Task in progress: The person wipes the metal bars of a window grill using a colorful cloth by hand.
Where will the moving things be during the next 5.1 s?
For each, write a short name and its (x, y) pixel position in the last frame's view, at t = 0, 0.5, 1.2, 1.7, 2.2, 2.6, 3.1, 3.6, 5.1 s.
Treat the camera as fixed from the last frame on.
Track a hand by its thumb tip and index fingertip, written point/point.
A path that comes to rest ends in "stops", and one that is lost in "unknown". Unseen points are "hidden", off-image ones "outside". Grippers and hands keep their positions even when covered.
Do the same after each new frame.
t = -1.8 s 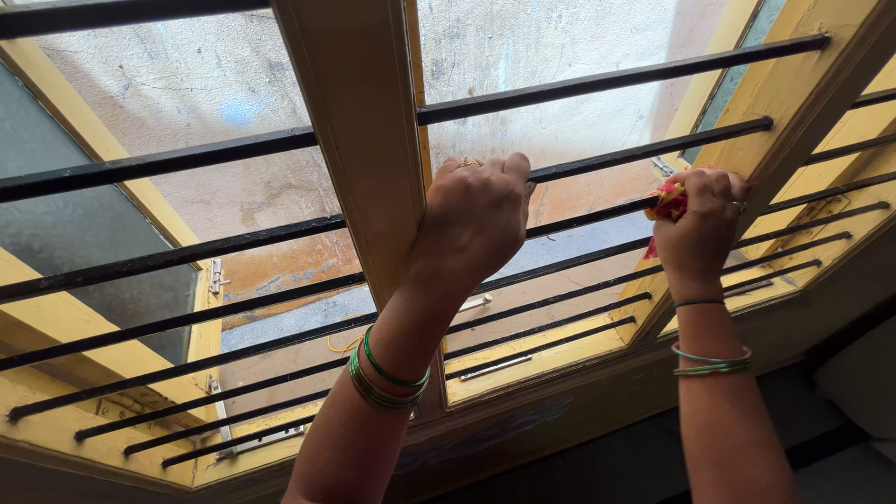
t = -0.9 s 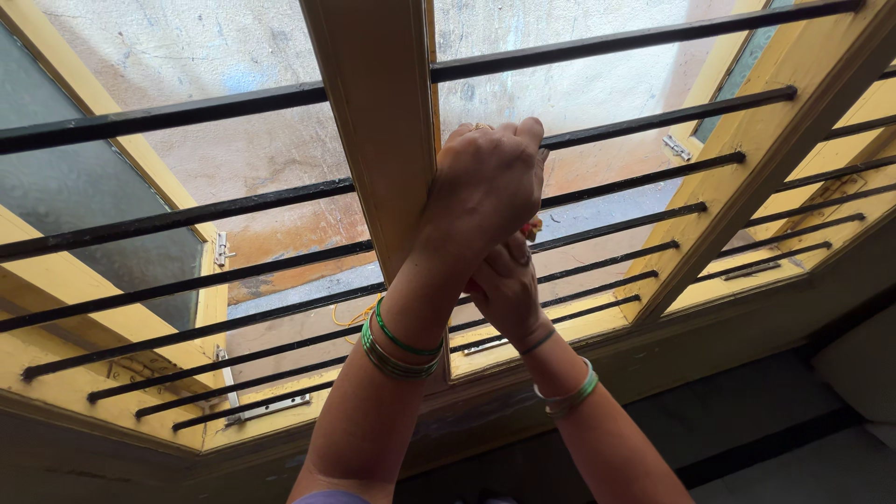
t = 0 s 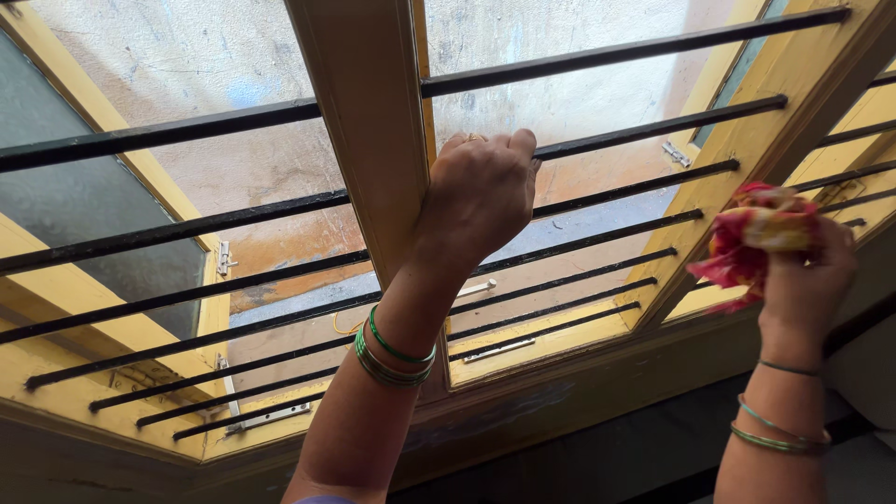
pink and yellow cloth: (753, 241) (601, 233) (646, 224) (517, 270) (616, 234) (625, 232) (532, 252) (651, 229) (535, 280)
left hand: (534, 160)/(514, 171) (532, 154)/(520, 166) (535, 155)/(518, 168) (552, 158)/(524, 161) (550, 165)/(517, 164) (553, 162)/(517, 167) (547, 163)/(514, 161) (545, 165)/(513, 167) (551, 160)/(518, 166)
right hand: (772, 223)/(793, 215) (556, 249)/(568, 228) (632, 242)/(628, 218) (452, 288)/(452, 273) (600, 245)/(599, 222) (611, 243)/(605, 222) (514, 269)/(516, 249) (644, 232)/(653, 212) (510, 303)/(517, 272)

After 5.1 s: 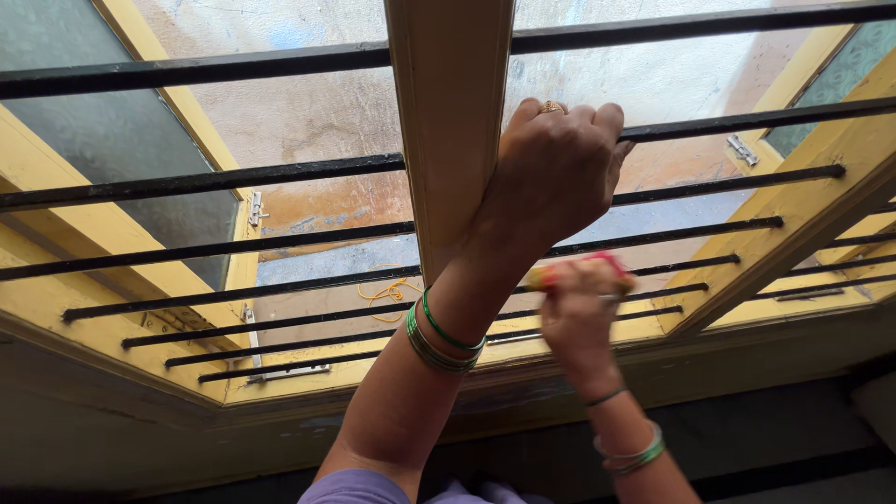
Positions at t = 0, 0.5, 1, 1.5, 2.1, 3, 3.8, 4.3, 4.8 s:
pink and yellow cloth: (581, 273) (690, 266) (542, 286) (532, 301) (657, 277) (525, 289) (641, 277) (529, 292) (522, 292)
right hand: (550, 294)/(562, 262) (676, 278)/(684, 250) (525, 308)/(535, 267) (510, 331)/(499, 307) (661, 282)/(650, 258) (488, 328)/(482, 299) (650, 286)/(654, 250) (498, 330)/(486, 309) (488, 327)/(482, 312)

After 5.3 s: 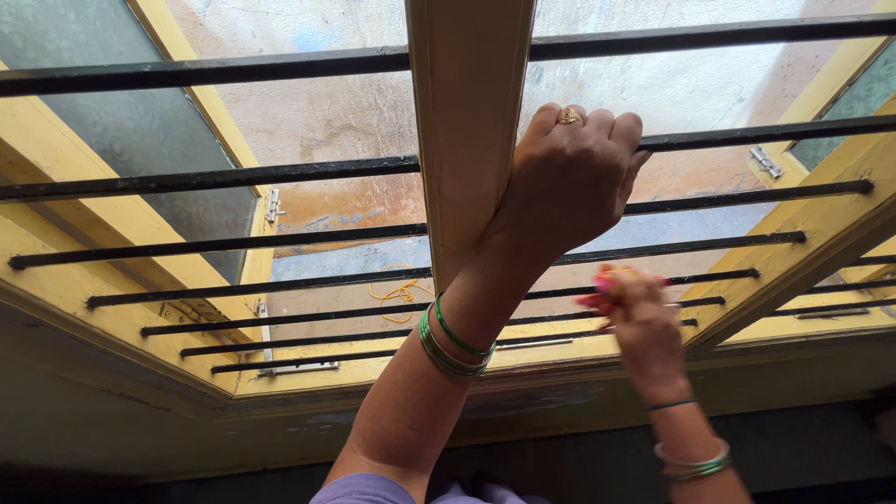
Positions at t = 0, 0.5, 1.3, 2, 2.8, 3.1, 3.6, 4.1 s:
pink and yellow cloth: (605, 288) (681, 277) (711, 285) (525, 304) (673, 282) (595, 294) (584, 300) (572, 307)
left hand: (646, 152)/(609, 154) (663, 172)/(613, 148) (659, 156)/(613, 152) (660, 154)/(604, 150) (646, 158)/(595, 146) (650, 161)/(595, 151) (652, 168)/(595, 164) (657, 167)/(599, 168)
right hand: (613, 301)/(616, 272) (684, 283)/(697, 268) (715, 279)/(725, 257) (515, 315)/(519, 285) (678, 286)/(688, 265) (581, 313)/(593, 287) (585, 316)/(595, 283) (533, 328)/(542, 306)

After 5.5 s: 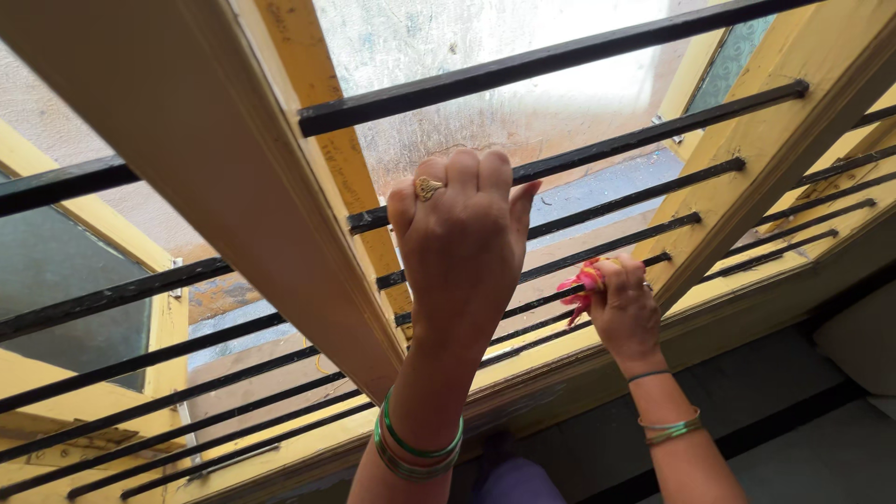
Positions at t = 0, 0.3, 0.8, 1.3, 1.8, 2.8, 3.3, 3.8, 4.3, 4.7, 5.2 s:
pink and yellow cloth: (585, 284) (586, 284) (593, 280) (630, 330) (446, 349) (564, 314) (439, 333) (587, 303) (418, 329) (571, 303) (412, 332)
left hand: (538, 183)/(493, 172) (536, 180)/(491, 169) (552, 139)/(469, 140) unknown
right hand: (586, 285)/(597, 266) (593, 280)/(603, 265) (597, 275)/(609, 264) (634, 322)/(647, 309) (454, 355)/(454, 339) (562, 309)/(557, 297) (428, 349)/(430, 327) (579, 298)/(581, 280) (394, 350)/(395, 338) (563, 296)/(559, 284) (382, 363)/(384, 340)

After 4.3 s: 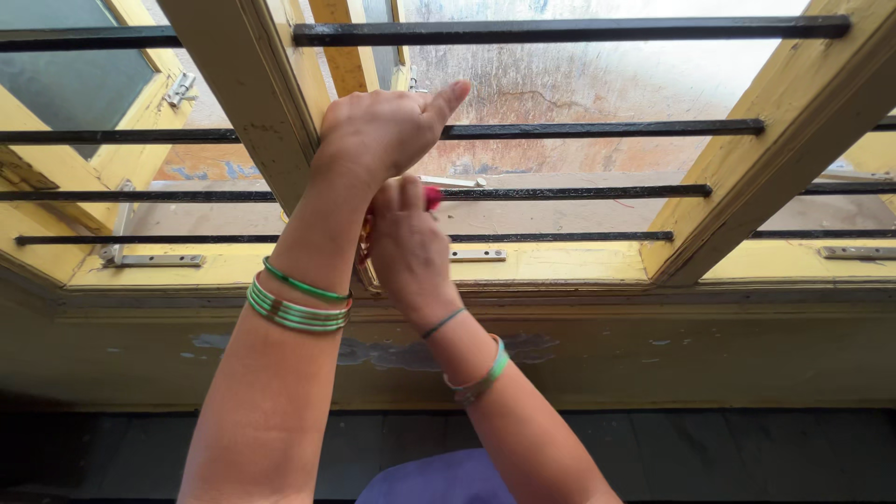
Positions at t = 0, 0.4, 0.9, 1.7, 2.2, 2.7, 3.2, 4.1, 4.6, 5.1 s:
pink and yellow cloth: (416, 200) (616, 223) (407, 202) (421, 200) (630, 210) (415, 200) (603, 221) (633, 224) (417, 196) (580, 220)
left hand: (460, 94)/(427, 130) (417, 111)/(419, 130) (435, 110)/(431, 114) (439, 104)/(435, 119) (443, 97)/(435, 111) (446, 94)/(440, 109) (448, 91)/(443, 115) (440, 94)/(437, 112) (431, 97)/(434, 109) (410, 102)/(435, 105)
right hand: (381, 214)/(385, 198) (607, 212)/(606, 192) (363, 224)/(372, 195) (409, 219)/(414, 185) (621, 203)/(627, 171) (382, 231)/(385, 180) (613, 227)/(624, 171) (653, 225)/(670, 176) (384, 238)/(380, 187) (578, 213)/(590, 183)

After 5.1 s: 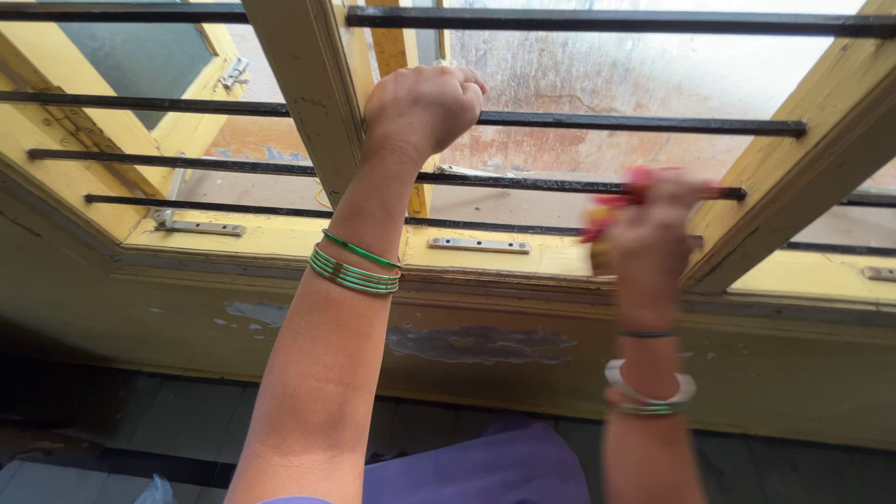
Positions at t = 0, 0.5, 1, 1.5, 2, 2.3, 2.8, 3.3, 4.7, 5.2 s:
pink and yellow cloth: (620, 213) (470, 188) (628, 205) (466, 187) (643, 211) (458, 176) (683, 213) (465, 176) (697, 215) (457, 179)
left hand: (456, 84)/(480, 89) (455, 91)/(459, 124) (461, 85)/(459, 115) (463, 81)/(462, 106) (469, 82)/(467, 102) (470, 79)/(465, 100) (472, 79)/(471, 102) (473, 78)/(480, 94) (470, 86)/(470, 117) (477, 80)/(475, 107)
right hand: (618, 206)/(633, 174) (462, 206)/(469, 165) (613, 200)/(633, 174) (452, 216)/(456, 163) (640, 206)/(664, 168) (407, 213)/(416, 163) (713, 201)/(727, 164) (413, 212)/(416, 160) (706, 209)/(730, 166) (409, 217)/(438, 164)

